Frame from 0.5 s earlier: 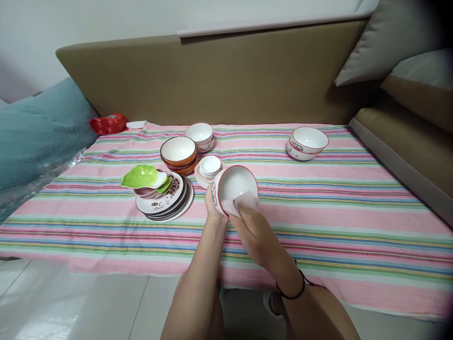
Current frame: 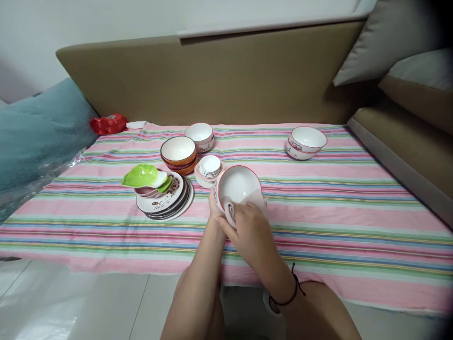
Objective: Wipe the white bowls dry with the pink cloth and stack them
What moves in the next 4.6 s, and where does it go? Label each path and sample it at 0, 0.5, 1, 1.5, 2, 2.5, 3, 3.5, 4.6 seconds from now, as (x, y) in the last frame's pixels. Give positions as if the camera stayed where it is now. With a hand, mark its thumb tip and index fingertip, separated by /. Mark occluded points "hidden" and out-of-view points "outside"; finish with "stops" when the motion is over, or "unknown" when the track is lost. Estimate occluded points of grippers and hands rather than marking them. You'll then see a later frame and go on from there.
white bowl with red rim: (247, 196) (261, 204) (283, 285) outside (272, 218) (249, 191) (246, 188) (253, 185) (256, 185)
pink cloth: (248, 205) (265, 221) (286, 299) outside (273, 236) (243, 204) (253, 204) (260, 200) (258, 200)
right hand: (219, 215)/(225, 214) (247, 226)/(246, 218) (278, 322)/(251, 302) outside (271, 250)/(264, 251) (242, 210)/(233, 195) (256, 218)/(237, 205) (258, 212)/(241, 202) (252, 204)/(244, 203)

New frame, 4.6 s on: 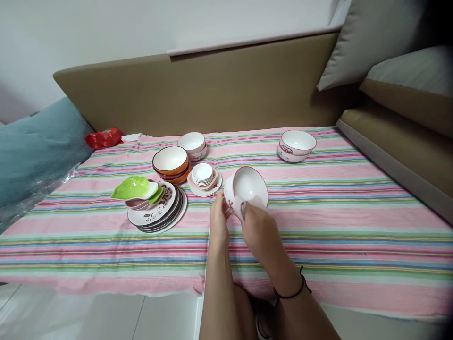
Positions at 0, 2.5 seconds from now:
pink cloth: (249, 207) (237, 212)
right hand: (242, 212)/(235, 210) (235, 223)/(222, 210)

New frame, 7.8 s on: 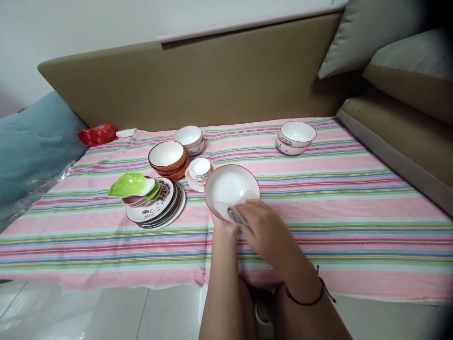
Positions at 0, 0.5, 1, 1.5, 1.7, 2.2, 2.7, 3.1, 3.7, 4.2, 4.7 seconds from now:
white bowl with red rim: hidden (251, 193) (247, 192) (253, 193) (250, 193) (228, 188) (226, 188) (227, 188) (233, 188) stops
pink cloth: (238, 209) (286, 176) (253, 189) (325, 176) (292, 190) (286, 206) (285, 205) (286, 206) stops
right hand: (243, 218)/(236, 225) (282, 189)/(276, 171) (260, 195)/(253, 191) (330, 171)/(330, 164) (305, 180)/(302, 176) (308, 202)/(311, 190) (285, 207)/(291, 214) (303, 199)/(299, 197) (309, 198)/(306, 202) (306, 208)/(306, 212) (296, 211)/(301, 218)

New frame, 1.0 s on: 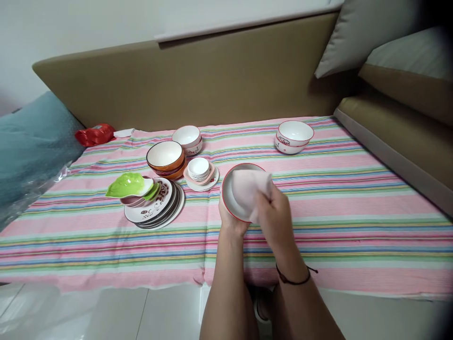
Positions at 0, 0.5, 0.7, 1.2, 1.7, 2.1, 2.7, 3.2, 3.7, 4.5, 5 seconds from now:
white bowl with red rim: (245, 192) (251, 193) (248, 193) (226, 188) (224, 188) (225, 188) (231, 187) stops
pink cloth: (251, 189) (321, 175) (290, 189) (284, 205) (283, 204) (284, 205) (286, 205) (286, 206) (287, 206) (282, 206) (283, 203)
left hand: (230, 182)/(242, 177) (232, 182)/(245, 177) (232, 182)/(244, 176) (208, 182)/(218, 174) (204, 181)/(218, 173) (205, 181)/(217, 173) (213, 179)/(222, 171) (213, 179)/(223, 172) (213, 179)/(223, 172) (211, 179)/(223, 171) (209, 179)/(222, 171)
right hand: (258, 194)/(251, 190) (326, 170)/(326, 164) (302, 179)/(299, 175) (305, 201)/(308, 189) (283, 206)/(289, 213) (300, 198)/(297, 196) (306, 197)/(304, 201) (303, 207)/(303, 210) (294, 210)/(298, 217) (287, 202)/(286, 201) (282, 213)/(284, 217)

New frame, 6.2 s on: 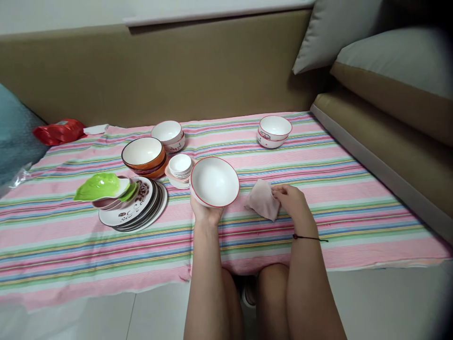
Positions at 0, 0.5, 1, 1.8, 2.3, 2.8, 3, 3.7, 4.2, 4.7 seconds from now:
pink cloth: (263, 199) (264, 199) (265, 197) (267, 193) (267, 193) (261, 197) (262, 194) (262, 199) (260, 198) (272, 165)
right hand: (275, 193)/(271, 194) (276, 188)/(278, 191) (274, 180)/(274, 179) (251, 204)/(255, 200) (251, 203)/(250, 204) (261, 194)/(267, 180) (253, 196)/(263, 181) (273, 195)/(275, 195) (265, 190)/(269, 190) (274, 163)/(272, 155)

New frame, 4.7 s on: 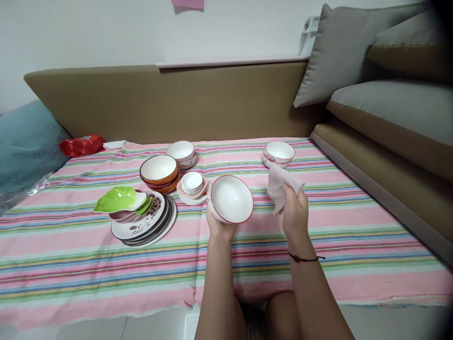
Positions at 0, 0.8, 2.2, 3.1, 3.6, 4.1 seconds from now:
white bowl with red rim: (231, 200) (239, 199) (238, 206) (252, 201) (248, 201) (245, 201)
pink cloth: (282, 186) (240, 194) (239, 216) (248, 195) (244, 214) (300, 180)
left hand: (215, 193)/(221, 185) (221, 194)/(229, 187) (219, 198)/(231, 193) (237, 191)/(244, 186) unknown
right hand: (284, 184)/(281, 177) (237, 208)/(222, 191) (244, 222)/(247, 233) (250, 204)/(240, 185) (249, 220)/(247, 233) (290, 199)/(279, 173)

